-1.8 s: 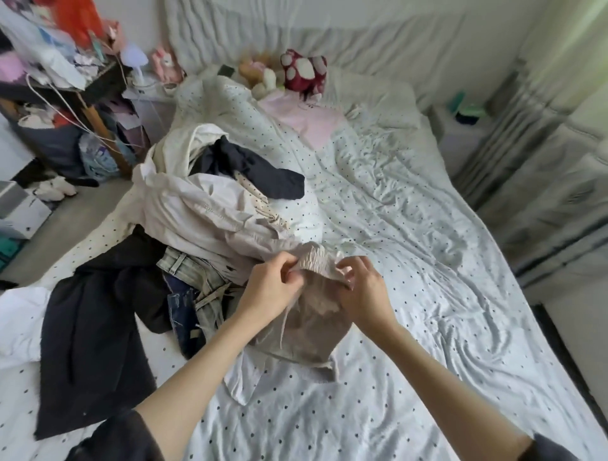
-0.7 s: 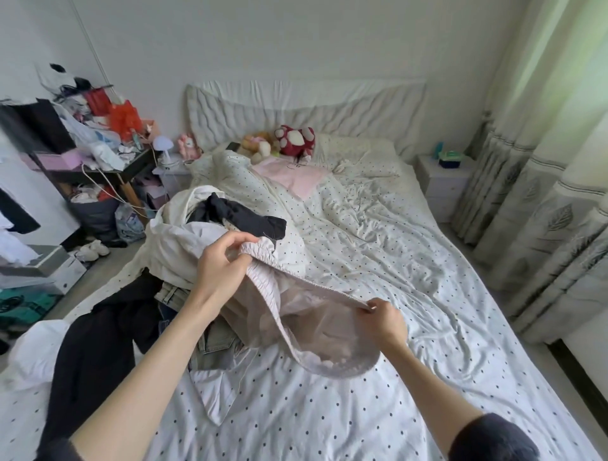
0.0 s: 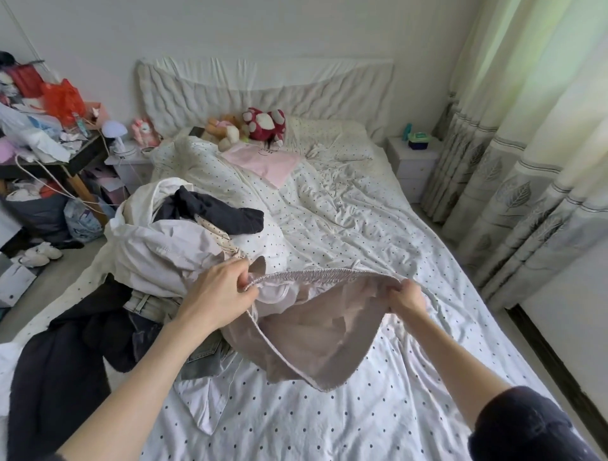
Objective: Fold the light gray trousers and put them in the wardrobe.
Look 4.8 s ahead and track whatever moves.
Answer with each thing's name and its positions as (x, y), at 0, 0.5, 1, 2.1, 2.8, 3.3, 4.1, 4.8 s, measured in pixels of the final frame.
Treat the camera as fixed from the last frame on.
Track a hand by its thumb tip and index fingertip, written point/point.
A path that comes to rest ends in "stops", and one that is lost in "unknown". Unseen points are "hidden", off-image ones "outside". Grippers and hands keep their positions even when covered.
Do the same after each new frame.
light gray trousers: (275, 309) (319, 298) (396, 312) (396, 341) (404, 346) (371, 344) (324, 350) (326, 353)
left hand: (253, 282)/(239, 287) (331, 349)/(334, 350) (514, 386)/(505, 386) (452, 440)/(443, 411) (440, 449)/(448, 439) (273, 373)/(290, 346) (185, 451)/(195, 437) (239, 380)/(244, 368)
right hand: (386, 285)/(389, 292) (455, 279)/(430, 276) (515, 285)/(504, 287) outside/(510, 424) (532, 450)/(521, 433) (349, 402)/(350, 383) (287, 445)/(294, 415) (275, 372)/(275, 354)

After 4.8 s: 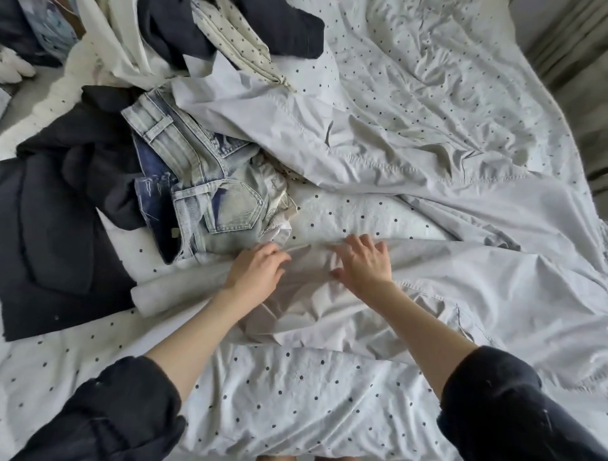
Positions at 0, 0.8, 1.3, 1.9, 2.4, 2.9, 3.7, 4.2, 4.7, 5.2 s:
light gray trousers: (409, 252) (416, 237) (388, 233) (352, 190) (336, 205) (329, 193) (313, 186) (365, 226) (409, 231) (428, 215)
left hand: (283, 265)/(289, 251) (280, 198)/(274, 190) (223, 268)/(206, 236) (168, 134)/(170, 141) (189, 145)/(175, 138) (164, 236)/(159, 244) (112, 275)/(113, 279) (228, 251)/(238, 227) (264, 222)/(270, 200) (281, 144)/(302, 122)
right hand: (331, 263)/(330, 240) (350, 214)/(350, 205) (278, 250)/(278, 216) (274, 167)/(276, 169) (204, 253)/(211, 207) (174, 162)/(186, 150) (160, 153)/(158, 144) (299, 261)/(298, 233) (362, 243)/(367, 221) (363, 175)/(373, 152)

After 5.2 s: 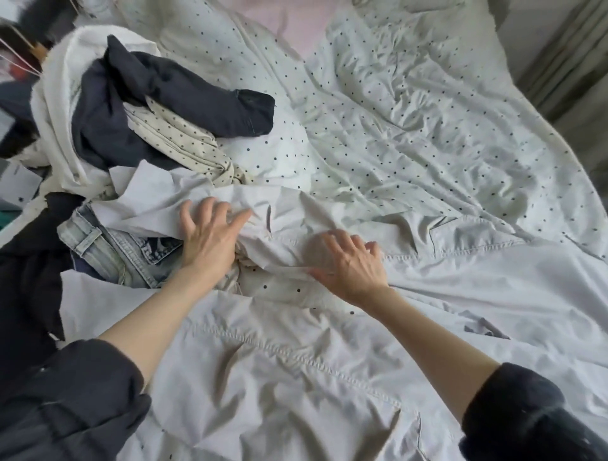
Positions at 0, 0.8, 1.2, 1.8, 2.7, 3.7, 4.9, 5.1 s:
light gray trousers: (389, 304) (393, 268) (424, 244) (333, 234) (227, 208) (351, 273) (456, 354) (472, 329)
left hand: (217, 238)/(241, 210) (265, 174)/(257, 166) (249, 113)/(257, 118) (153, 172)/(138, 148) (124, 193)/(122, 188) (221, 325)/(234, 303) (427, 403)/(441, 395) (449, 310)/(456, 297)
right hand: (308, 263)/(323, 232) (350, 173)/(353, 177) (368, 145)/(357, 151) (299, 185)/(303, 182) (127, 101)/(134, 100) (308, 339)/(307, 305) outside outside

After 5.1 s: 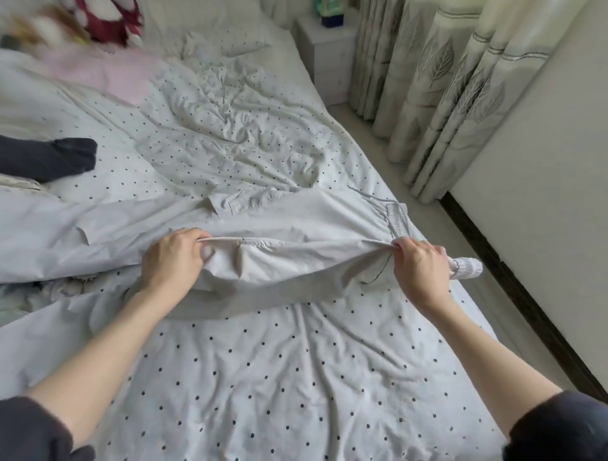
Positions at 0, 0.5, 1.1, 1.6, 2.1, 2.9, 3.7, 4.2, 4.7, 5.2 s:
light gray trousers: (237, 257) (247, 236) (240, 245) (194, 239) (127, 250) (110, 243) (55, 260) (14, 264) (50, 243) (48, 238)
left hand: (195, 243)/(205, 235) (209, 180)/(211, 181) (197, 210)/(206, 204) (110, 267)/(104, 244) outside outside outside outside outside outside
right hand: (400, 246)/(398, 246) (351, 176)/(349, 174) (286, 212)/(293, 199) (209, 248)/(218, 232) (66, 261)/(62, 234) (11, 244)/(2, 241) outside outside outside outside

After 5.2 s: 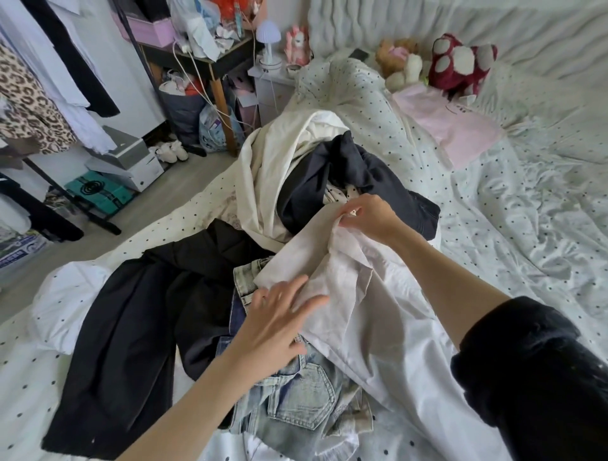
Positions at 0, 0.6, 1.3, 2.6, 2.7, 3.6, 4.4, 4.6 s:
light gray trousers: (394, 323) (367, 321) (421, 371) outside outside outside outside outside
left hand: (303, 349)/(318, 297) (261, 276)/(260, 279) (240, 302)/(238, 299) (438, 443)/(427, 426) (448, 436)/(426, 425) (404, 368)/(408, 352) outside/(505, 409) outside/(486, 403)
right hand: (338, 221)/(333, 217) (345, 218)/(349, 199) (303, 307)/(309, 272) (496, 383)/(469, 387) (498, 403)/(478, 399) (454, 400)/(440, 375) outside/(553, 422) outside/(549, 435)

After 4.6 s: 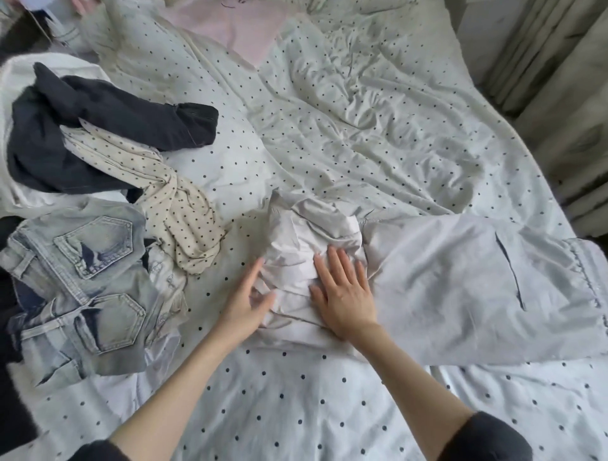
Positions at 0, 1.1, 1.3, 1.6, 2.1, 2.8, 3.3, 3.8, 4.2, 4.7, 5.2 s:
light gray trousers: (409, 283) (481, 292) (480, 288) (436, 284) (352, 279) (389, 292) (386, 297) (387, 287) (378, 308) (392, 441) hidden
left hand: (275, 288)/(260, 251) (395, 282)/(374, 267) (397, 278)/(390, 269) (354, 280)/(352, 263) (322, 236)/(323, 223) (394, 272)/(395, 238) (398, 277)/(392, 243) (342, 273)/(326, 255) (339, 299)/(335, 293) (343, 388)/(342, 369) unknown
right hand: (313, 282)/(317, 250) (437, 296)/(451, 266) (442, 288)/(450, 261) (401, 293)/(414, 258) (355, 256)/(334, 250) (393, 313)/(406, 291) (398, 319)/(401, 303) (432, 284)/(451, 295) (424, 310)/(443, 318) outside unknown

